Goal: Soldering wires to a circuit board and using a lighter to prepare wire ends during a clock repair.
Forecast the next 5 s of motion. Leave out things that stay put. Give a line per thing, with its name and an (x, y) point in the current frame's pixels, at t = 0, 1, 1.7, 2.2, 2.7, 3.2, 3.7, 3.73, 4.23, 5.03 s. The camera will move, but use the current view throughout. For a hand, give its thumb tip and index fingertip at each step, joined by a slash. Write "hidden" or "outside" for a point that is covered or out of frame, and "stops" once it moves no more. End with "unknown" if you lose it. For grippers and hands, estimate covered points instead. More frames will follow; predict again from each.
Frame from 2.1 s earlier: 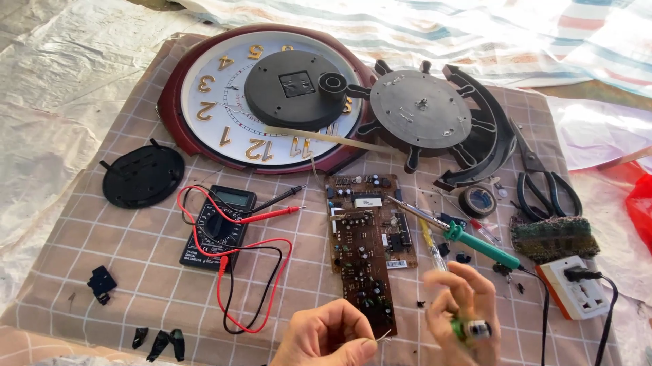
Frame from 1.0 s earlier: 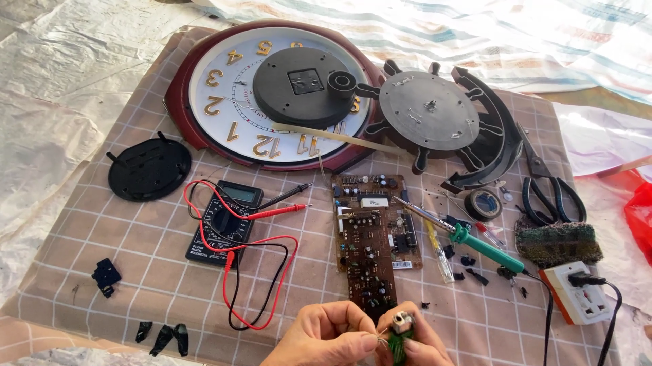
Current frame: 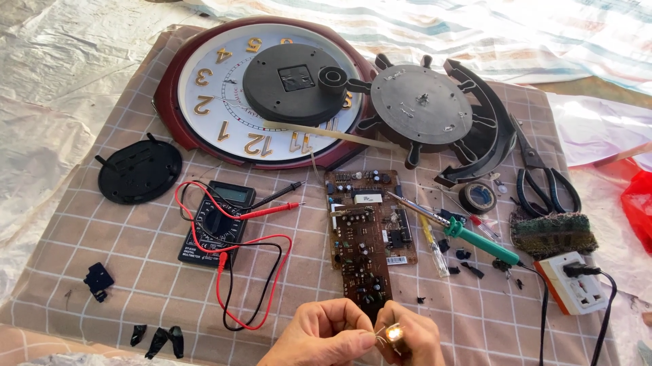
green lighter: (397, 342) (393, 343) (392, 341) (391, 341) (415, 324) (439, 348) (424, 349) (448, 331) (459, 350) (439, 347)
left hand: (374, 337)/(365, 336) (374, 334)/(367, 335) (373, 337)/(366, 337) (374, 339)/(367, 338) (371, 339)/(365, 338) (375, 340)/(368, 339) (380, 344)/(370, 341) (379, 346)/(370, 343) (380, 346)/(373, 349) (377, 343)/(371, 342)
right hand: (391, 318)/(381, 348) (384, 331)/(389, 317) (401, 317)/(381, 349) (396, 317)/(380, 351) (430, 311)/(388, 322) (387, 334)/(396, 307) (400, 326)/(412, 299) (399, 328)/(416, 293) (416, 325)/(404, 315) (384, 335)/(382, 342)

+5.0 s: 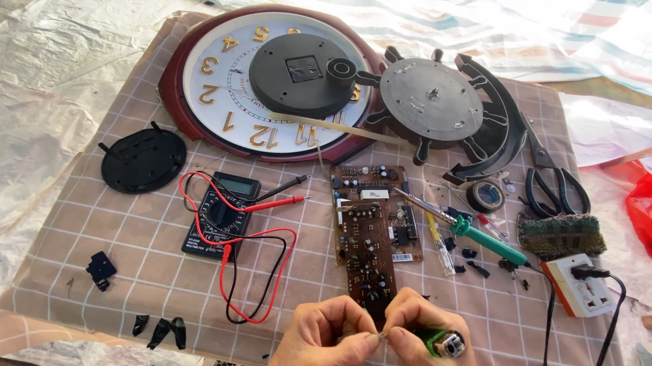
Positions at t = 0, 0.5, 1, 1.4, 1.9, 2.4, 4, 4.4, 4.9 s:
green lighter: (440, 343) (468, 328) (447, 328) (431, 328) (422, 337) (433, 342) hidden (426, 326) (424, 324)
thin grey multi-strand wire: (379, 336) (375, 324) (365, 314) (372, 319) (366, 318) (361, 320) hidden (381, 318) (380, 317)
left hand: (378, 337)/(371, 336) (377, 328)/(367, 332) (362, 317)/(358, 319) (371, 320)/(363, 322) (366, 323)/(360, 324) (356, 320)/(350, 328) (325, 273)/(318, 285) (377, 317)/(369, 315) (380, 318)/(373, 315)
right hand: (385, 330)/(383, 336) (405, 315)/(414, 334) (402, 307)/(403, 323) (392, 309)/(382, 310) (359, 319)/(366, 327) (389, 318)/(378, 314) (389, 330)/(374, 320) (385, 318)/(378, 301) (377, 319)/(378, 314)

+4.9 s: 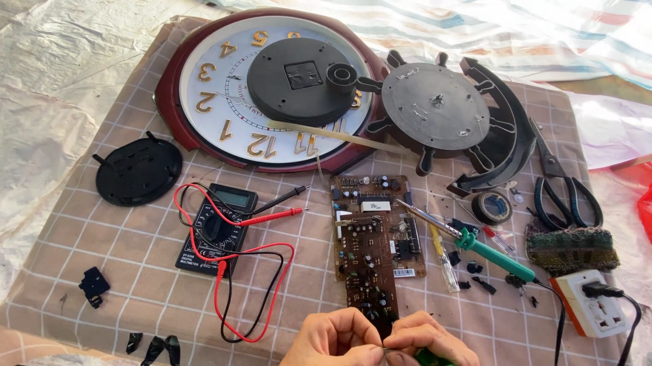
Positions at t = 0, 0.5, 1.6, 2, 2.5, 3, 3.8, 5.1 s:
green lighter: (432, 359) (434, 345) (425, 308) (426, 324) (438, 324) (431, 315) (416, 312) (410, 312)
thin grey multi-strand wire: (384, 350) (372, 324) (379, 300) (378, 316) (375, 322) (353, 257) (357, 250) (359, 243)
left hand: (384, 351)/(377, 347) (358, 326)/(359, 327) (374, 298)/(367, 300) (378, 313)/(373, 314) (376, 322)/(369, 324) (349, 262)/(353, 266) (354, 252)/(352, 253) (355, 243)/(355, 244)
right hand: (381, 351)/(382, 345) (384, 320)/(383, 322) (386, 304)/(398, 293) (392, 321)/(394, 324) (396, 321)/(398, 316) (403, 292)/(403, 292) (394, 290)/(400, 257) (390, 289)/(396, 251)

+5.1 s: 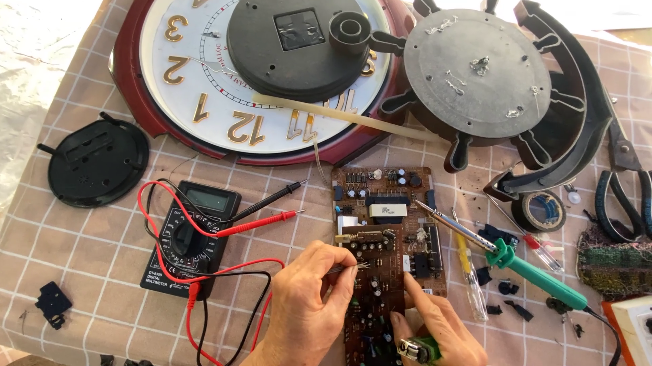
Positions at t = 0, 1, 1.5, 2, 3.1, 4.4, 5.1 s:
green lighter: (419, 349) (417, 347) (416, 348) (415, 348) (416, 347) outside outside
thin grey multi-strand wire: (358, 266) (355, 264) (355, 263) hidden hidden outside outside
left hand: (352, 266)/(353, 268) (348, 262)/(349, 269) (344, 262)/(347, 267) (355, 261)/(347, 267) (354, 259)/(351, 263) outside outside
right hand: (396, 314)/(406, 270) (392, 311)/(404, 270) (393, 309)/(405, 271) (391, 308)/(404, 270) (388, 317)/(405, 267) outside/(389, 362) outside

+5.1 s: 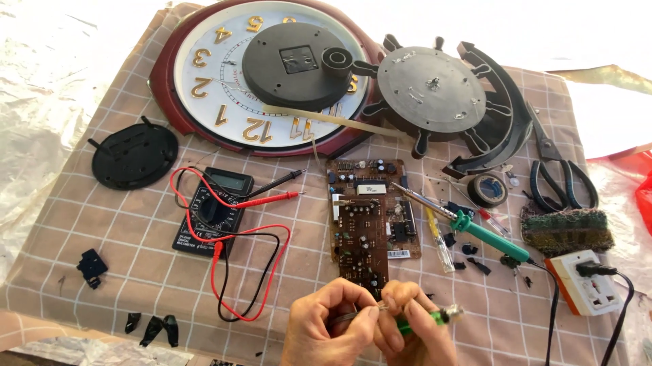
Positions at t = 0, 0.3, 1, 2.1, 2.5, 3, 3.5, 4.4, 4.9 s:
green lighter: (428, 320) (436, 334) (441, 356) (455, 342) (437, 347) (439, 343) (444, 346) (438, 353) (436, 357)
thin grey multi-strand wire: (378, 308) (361, 321) (381, 325) (383, 324) (380, 324) (385, 331) (386, 335) (387, 333) (384, 329)
left hand: (373, 312)/(372, 318) (377, 317)/(375, 320) (375, 327)/(381, 331) (378, 325)/(376, 330) (376, 329)/(373, 334) (380, 333)/(373, 336) (376, 341)/(375, 345) (377, 337)/(378, 341) (377, 333)/(375, 336)
right hand: (410, 303)/(400, 310) (389, 318)/(387, 315) (384, 324)/(388, 328) (414, 314)/(408, 325) (394, 326)/(390, 328) (400, 322)/(389, 324) (394, 334)/(388, 327) (394, 335)/(392, 334) (387, 334)/(387, 335)

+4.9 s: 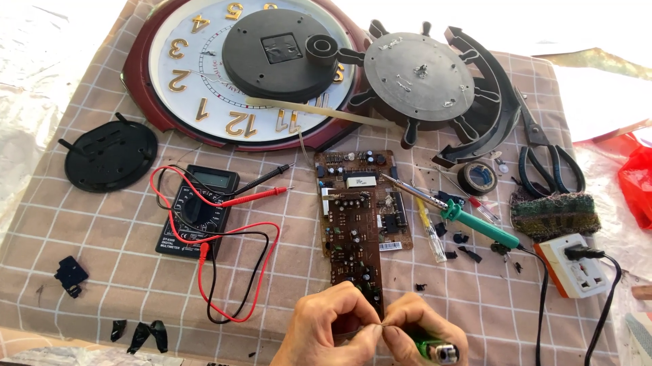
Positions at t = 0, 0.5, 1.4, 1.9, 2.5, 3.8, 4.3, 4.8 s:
green lighter: (434, 350) (437, 343) (429, 342) (442, 311) (401, 270) (404, 275) (411, 272) (398, 276)
thin grey multi-strand wire: (382, 324) (384, 333) (371, 322) (344, 285) (324, 211) (355, 252) (339, 232) (336, 222)
left hand: (375, 329)/(373, 332) (386, 336)/(379, 339) (371, 325)/(364, 330) (340, 290)/(338, 300) (323, 210)/(321, 223) (349, 247)/(345, 257) (337, 233)/(333, 245) (338, 220)/(336, 233)
right hand: (384, 330)/(384, 330) (389, 336)/(392, 346) (377, 319)/(379, 329) (403, 283)/(400, 297) (376, 262)/(386, 227) (367, 261)/(363, 242) (376, 246)/(384, 235) (373, 260)/(385, 224)

